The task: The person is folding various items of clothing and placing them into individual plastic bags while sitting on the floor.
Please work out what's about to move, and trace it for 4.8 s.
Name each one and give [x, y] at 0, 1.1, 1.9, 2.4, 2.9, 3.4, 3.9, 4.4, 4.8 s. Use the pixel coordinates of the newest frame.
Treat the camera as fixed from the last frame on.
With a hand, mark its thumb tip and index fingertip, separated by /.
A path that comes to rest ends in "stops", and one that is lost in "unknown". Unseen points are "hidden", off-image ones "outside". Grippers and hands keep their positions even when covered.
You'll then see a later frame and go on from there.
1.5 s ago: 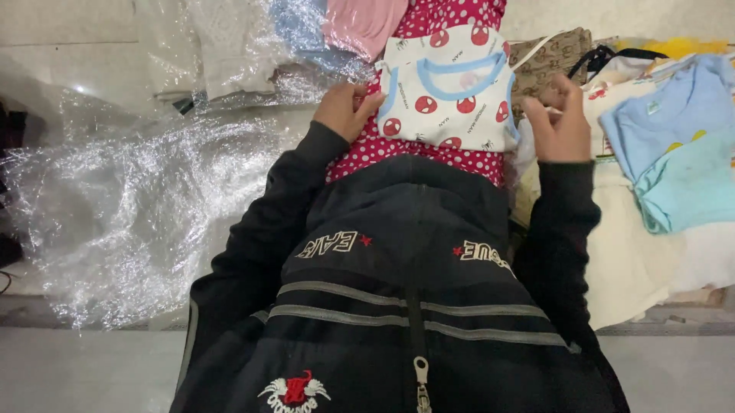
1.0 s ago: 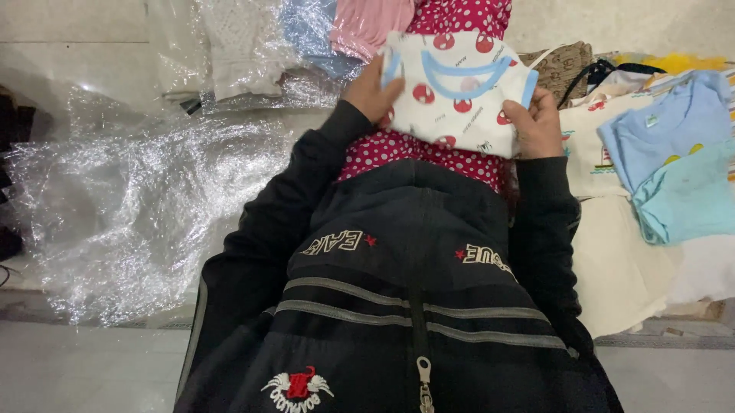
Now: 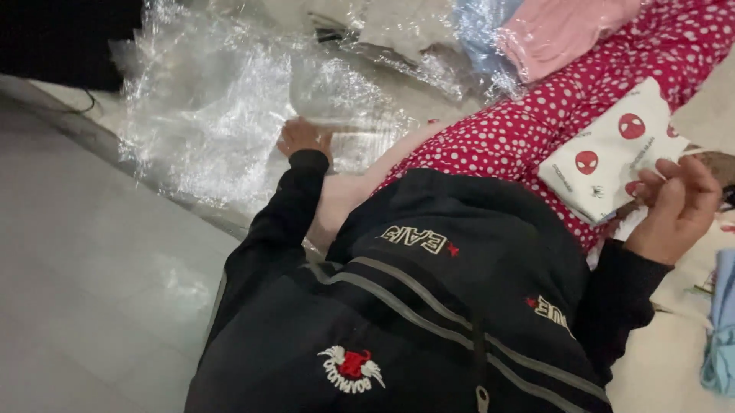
white Spider-Man print top: [612, 149] [612, 149] [612, 149] [612, 149] [633, 142] [681, 144] [666, 32] [673, 13] [659, 6]
clear plastic bag: [287, 120] [358, 58] [621, 67] [613, 75] [612, 27] [632, 52] [650, 80] [623, 93] [608, 92]
left hand: [326, 134]/[299, 119] [398, 18]/[396, 13] [623, 141]/[654, 97] [651, 10]/outside [637, 46]/[681, 17] [700, 79]/[730, 53] [678, 207]/[729, 186] [633, 246]/[684, 188] [513, 74]/[500, 101]
right hand: [675, 184]/[689, 161] [530, 180]/[548, 123] [704, 125]/[676, 91] [655, 133]/outside [638, 158]/[656, 153] [693, 159]/[676, 138] [659, 71]/[675, 47] outside outside

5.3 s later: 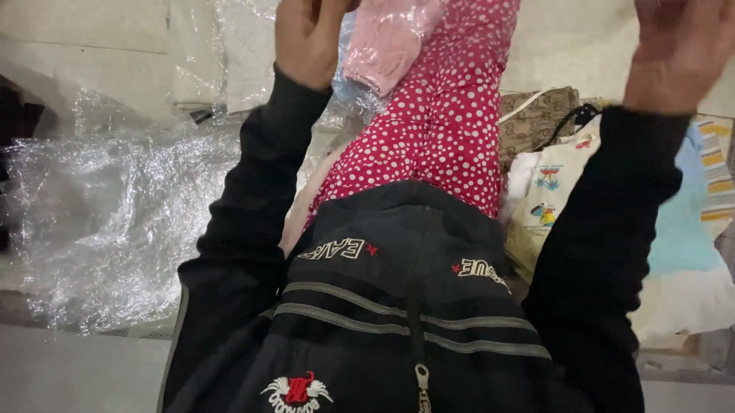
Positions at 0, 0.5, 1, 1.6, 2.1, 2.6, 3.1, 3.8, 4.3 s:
white Spider-Man print top: [462, 62] [476, 98] [483, 100] [470, 102] [476, 94] [303, 25] stops
clear plastic bag: [451, 104] [456, 116] [469, 122] [453, 119] [464, 119] [304, 40] stops
turquoise shorts: [678, 239] [678, 239] [678, 239] [678, 239] [678, 239] [678, 239] outside outside [483, 133]
left hand: outside [360, 134]/[361, 143] [418, 126]/[410, 84] [434, 127]/[418, 83] [377, 116]/[377, 117] [319, 128]/[314, 123] [386, 153]/[386, 144] [418, 150]/[423, 136] [437, 120]/[463, 119]

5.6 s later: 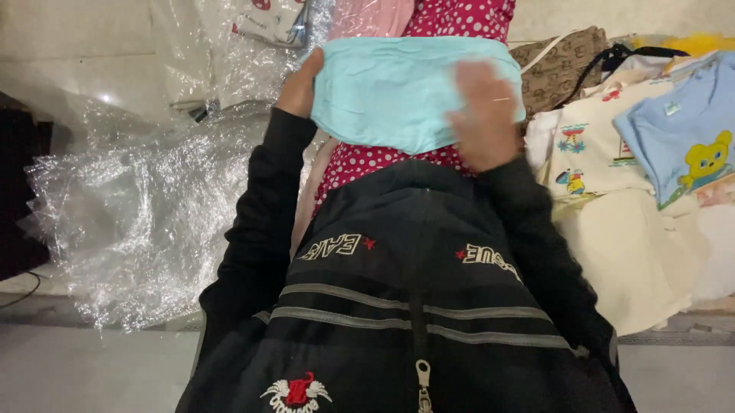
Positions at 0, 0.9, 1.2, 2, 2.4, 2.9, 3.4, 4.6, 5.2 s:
turquoise shorts: [413, 94] [482, 71] [469, 76] [469, 76] [469, 76] [469, 76] [469, 76] [616, 60] [525, 122]
clear plastic bag: hidden hidden hidden [189, 197] [165, 164] [385, 52] [431, 28] [445, 16] [507, 17]
left hand: [314, 53]/[327, 56] [443, 118]/[455, 75] [288, 128]/[278, 114] [214, 205]/[204, 203] [129, 185]/[135, 185] outside [470, 94]/[454, 31] [489, 57]/[502, 31] [507, 51]/[522, 12]
right hand: [455, 115]/[458, 74] [541, 81]/[555, 39] [454, 107]/[465, 68] [452, 106]/[462, 73] [449, 101]/[456, 69] [420, 117]/[441, 46] [498, 57]/[468, 30] [596, 85]/[581, 59] [535, 133]/[538, 107]

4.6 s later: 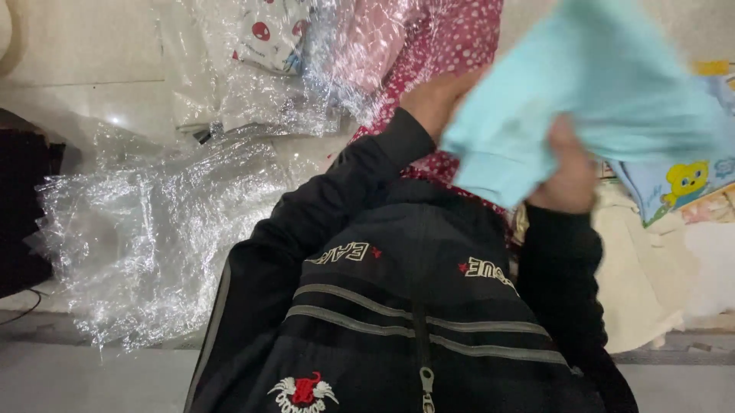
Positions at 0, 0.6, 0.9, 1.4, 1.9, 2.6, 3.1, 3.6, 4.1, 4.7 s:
turquoise shorts: [574, 103] [501, 154] [498, 108] [472, 67] [467, 70] [481, 62] [464, 98] [448, 131] [439, 125] [444, 133]
clear plastic bag: [425, 57] [478, 62] [499, 92] [490, 100] [474, 99] [485, 98] [474, 100] [462, 102] [447, 89] [439, 101]
left hand: [467, 94]/[477, 71] [480, 91]/[492, 57] [515, 168]/[537, 142] [452, 152]/[422, 142] [396, 151]/[404, 156] [408, 116]/[415, 132] outside [368, 136]/[360, 157] [456, 140]/[452, 86] [386, 120]/[352, 96]
right hand: [563, 122]/[549, 98] [513, 162]/[516, 138] [466, 67]/[471, 67] [532, 161]/[525, 152] [556, 28]/[590, 6] [580, 47]/[577, 57] unknown

